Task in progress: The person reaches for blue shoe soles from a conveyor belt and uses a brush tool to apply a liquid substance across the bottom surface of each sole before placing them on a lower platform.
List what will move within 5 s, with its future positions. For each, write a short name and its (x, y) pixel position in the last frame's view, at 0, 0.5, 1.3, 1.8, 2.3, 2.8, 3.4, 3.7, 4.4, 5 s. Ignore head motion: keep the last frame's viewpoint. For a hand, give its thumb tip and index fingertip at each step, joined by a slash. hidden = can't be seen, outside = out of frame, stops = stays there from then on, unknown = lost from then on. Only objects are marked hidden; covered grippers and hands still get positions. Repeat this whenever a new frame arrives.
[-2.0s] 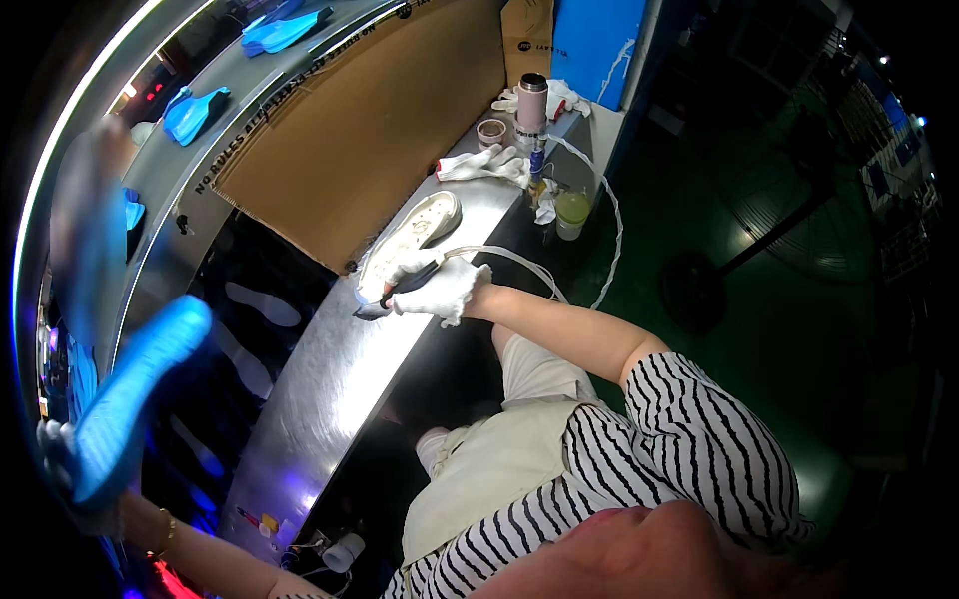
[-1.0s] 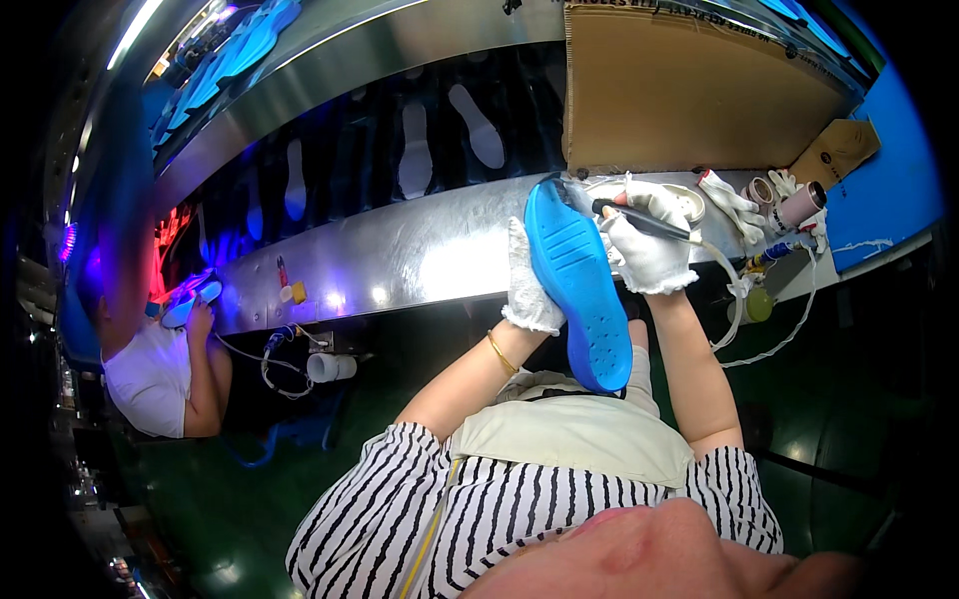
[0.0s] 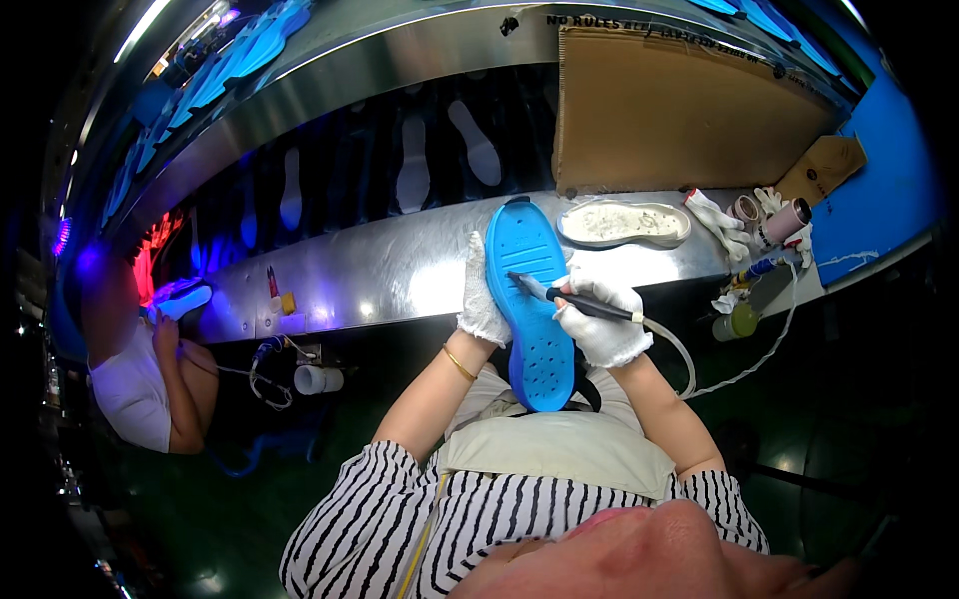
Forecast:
glue brush with hose: (584, 304) (597, 326) (605, 282) (601, 282) (584, 288) (595, 284) (618, 254) (623, 246) (592, 298) (580, 318)
blue shoe sole: (532, 304) (547, 299) (480, 200) (489, 183) (552, 193) (534, 214) (454, 197) (525, 270) (548, 273) (518, 246)
left hand: (466, 239)/(533, 231) (499, 269)/(569, 277) (410, 223)/(513, 159) (413, 210)/(531, 152) (519, 165)/(567, 173) (538, 154)/(556, 176) (414, 174)/(471, 168) (499, 233)/(548, 232) (499, 231)/(558, 229) (465, 209)/(522, 201)
right hand: (561, 307)/(567, 291) (577, 328)/(583, 320) (579, 283)/(584, 275) (580, 286)/(588, 275) (566, 301)/(567, 291) (580, 296)/(582, 288) (603, 262)/(609, 248) (606, 248)/(612, 237) (571, 304)/(573, 280) (562, 319)/(560, 303)

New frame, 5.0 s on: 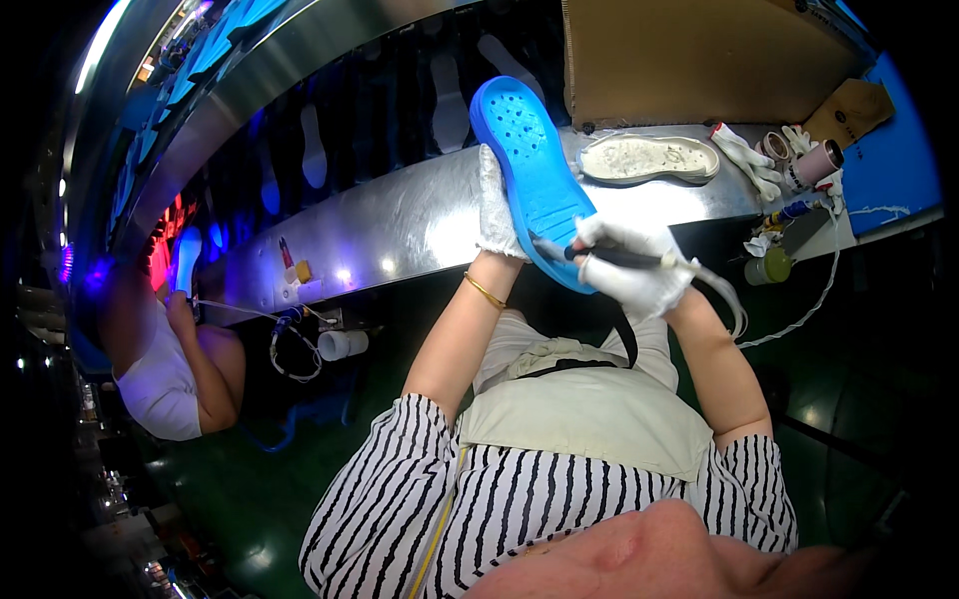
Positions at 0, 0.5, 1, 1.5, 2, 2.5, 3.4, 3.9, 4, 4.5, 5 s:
glue brush with hose: (608, 256) (622, 229) (625, 233) (613, 242) (632, 263) (615, 235) (664, 209) (611, 251) (626, 223) (638, 171) (641, 157)
blue shoe sole: (536, 183) (551, 139) (529, 119) (524, 113) (550, 118) (573, 124) (598, 187) (542, 140) (550, 144) (571, 166) (584, 181)
left hand: (475, 148)/(537, 136) (515, 161)/(571, 144) (464, 149)/(543, 106) (454, 136)/(536, 94) unknown
right hand: (589, 258)/(585, 241) (598, 235)/(599, 217) (601, 238)/(601, 224) (596, 249)/(595, 236) (607, 273)/(610, 260) (596, 251)/(593, 236) (654, 230)/(645, 217) (584, 253)/(583, 247) (604, 227)/(601, 220) (615, 166)/(617, 157) (613, 144)/(618, 138)

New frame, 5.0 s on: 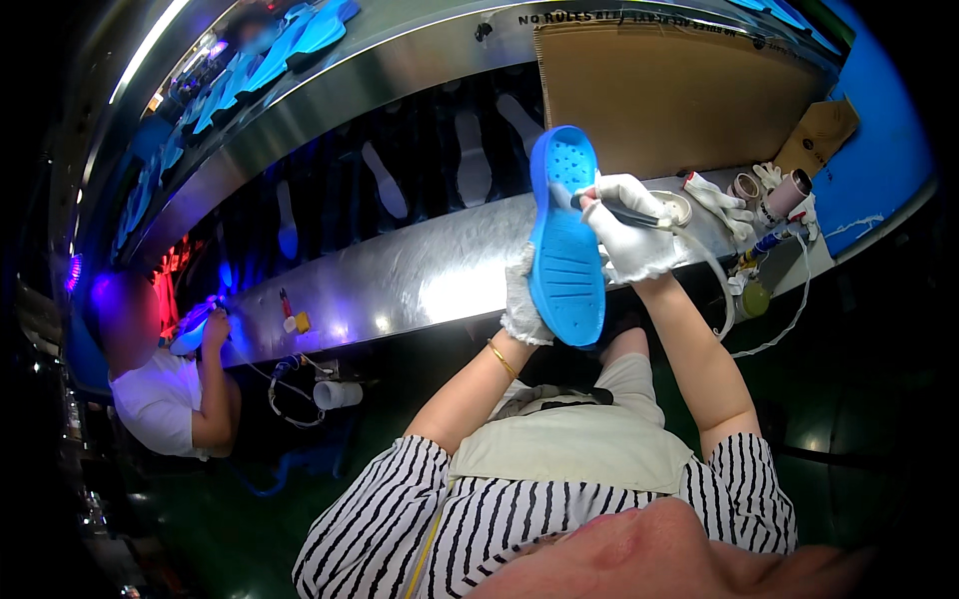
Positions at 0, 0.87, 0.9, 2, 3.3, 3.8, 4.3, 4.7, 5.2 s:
glue brush with hose: (614, 211) (615, 255) (619, 261) (650, 215) (652, 244) (619, 252) (609, 251) (598, 272) (587, 323)
blue shoe sole: (566, 237) (539, 214) (536, 210) (336, 16) (336, 16) hidden hidden hidden hidden
blue shoe sole: hidden hidden hidden hidden (365, 233) (533, 319) (573, 300) (556, 301) (539, 303)
left hand: (527, 242)/(582, 230) (494, 210)/(546, 201) (492, 207)/(543, 199) (331, 58)/(321, 31) (252, 123)/(291, 139) (465, 248)/(554, 242) (505, 252)/(563, 230) (485, 248)/(550, 229) (461, 246)/(552, 231)
right hand: (590, 201)/(594, 196) (614, 260)/(609, 252) (619, 269)/(614, 260) (647, 229)/(658, 212) (637, 247)/(641, 235) (603, 258)/(607, 246) (583, 255)/(590, 242) (582, 279)/(582, 262) (571, 332)/(573, 313)

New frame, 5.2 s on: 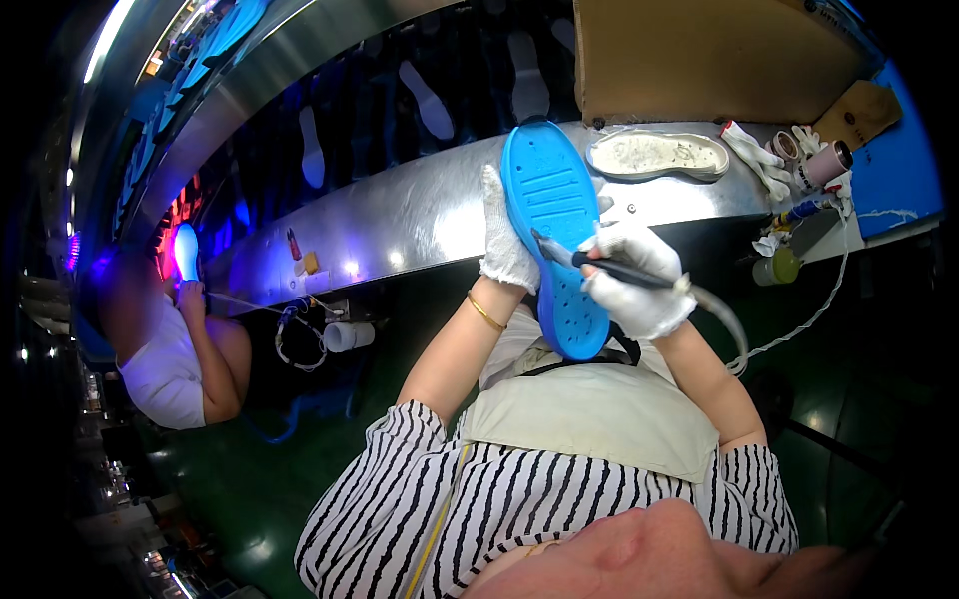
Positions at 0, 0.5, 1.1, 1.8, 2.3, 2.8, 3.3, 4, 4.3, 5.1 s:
glue brush with hose: (608, 267) (634, 242) (635, 230) (634, 231) (625, 213) (654, 205) (653, 192) (629, 236) (618, 256) (639, 216)
blue shoe sole: (557, 240) (553, 200) (488, 134) (584, 128) (566, 150) (542, 139) (546, 213) (580, 212) (558, 198) (570, 148)
left hand: (473, 174)/(575, 163) (491, 188)/(589, 175) (419, 170)/(531, 95) (521, 120)/(600, 108) (564, 92)/(594, 122) (525, 74)/(566, 102) (503, 163)/(569, 159) (521, 169)/(587, 160) (497, 160)/(568, 148) (508, 159)/(580, 141)
right hand: (590, 275)/(594, 254) (609, 253)/(621, 239) (611, 229)/(614, 222) (619, 248)/(620, 238) (606, 227)/(608, 217) (641, 214)/(642, 206) (634, 194)/(642, 181) (605, 237)/(610, 214) (599, 254)/(600, 237) (615, 217)/(617, 206)

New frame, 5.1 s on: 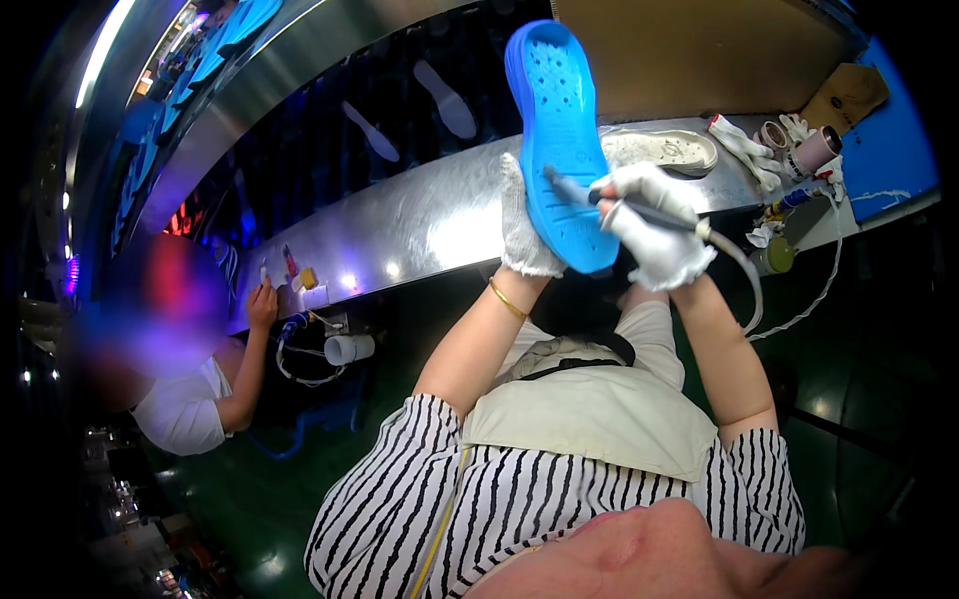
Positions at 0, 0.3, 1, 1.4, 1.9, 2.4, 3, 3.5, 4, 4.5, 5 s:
glue brush with hose: (629, 207) (613, 228) (611, 235) (611, 243) (605, 231) (609, 214) (664, 195) (621, 242) (630, 194) (654, 126) (641, 166)
blue shoe sole: (560, 147) (531, 124) (517, 112) (522, 110) (561, 127) (590, 165) (579, 191) (543, 142) (563, 167) (586, 196) (558, 177)
left hand: (500, 159)/(570, 140) (476, 152)/(549, 113) (446, 137)/(527, 92) (447, 120)/(529, 86) (488, 102)/(557, 110) (554, 121)/(583, 147) (557, 140)/(583, 159) (480, 145)/(552, 132) (513, 174)/(560, 158) (527, 192)/(602, 181) (504, 172)/(575, 170)
right hand: (606, 209)/(607, 199) (593, 231)/(595, 223) (592, 239)/(593, 226) (593, 255)/(590, 240) (590, 247)/(585, 228) (598, 239)/(590, 223) (656, 223)/(650, 209) (588, 258)/(589, 248) (602, 197)/(603, 186) (630, 126)/(633, 116) (619, 175)/(619, 157)

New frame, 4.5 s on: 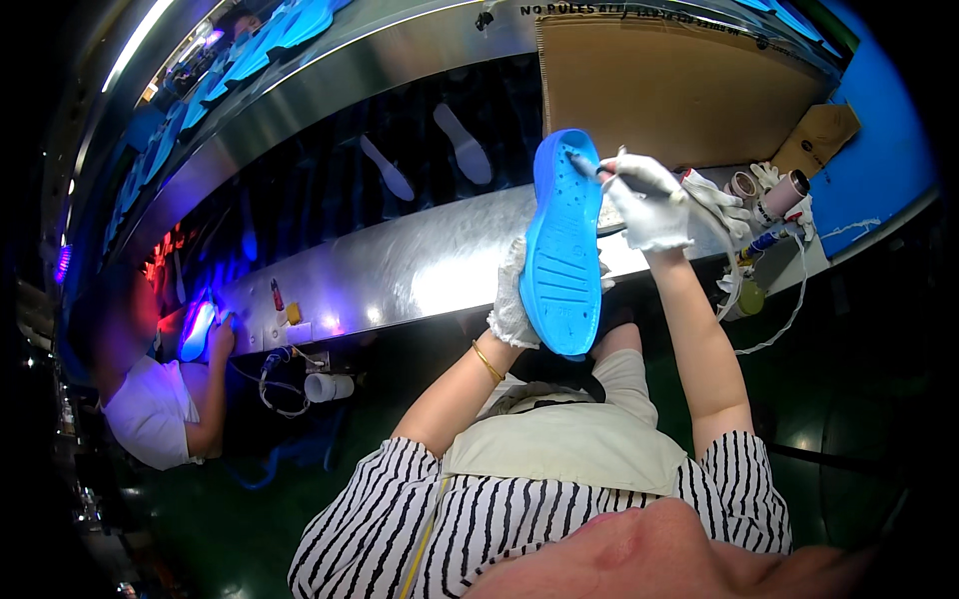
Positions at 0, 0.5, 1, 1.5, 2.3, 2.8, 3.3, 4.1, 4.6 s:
glue brush with hose: (629, 180) (616, 214) (695, 233) (662, 219) (652, 211) (642, 220) (645, 232) (599, 221) (585, 260)
blue shoe sole: (566, 244) (542, 226) (466, 53) outside outside outside hidden hidden hidden
blue shoe sole: hidden hidden hidden hidden (227, 79) (259, 42) (422, 253) (565, 284) (560, 284)
left hand: (515, 238)/(582, 230) (494, 219)/(558, 220) (381, 29)/(498, 13) outside (269, 76)/(274, 54) (234, 48)/(238, 36) (326, 85)/(339, 146) (494, 236)/(553, 215) (486, 237)/(549, 218)
right hand: (608, 180)/(612, 170) (597, 223)/(598, 206) (681, 244)/(691, 233) (650, 232)/(659, 202) (638, 222)/(643, 198) (625, 228)/(632, 219) (632, 232)/(637, 221) (575, 225)/(581, 208) (569, 264)/(573, 249)

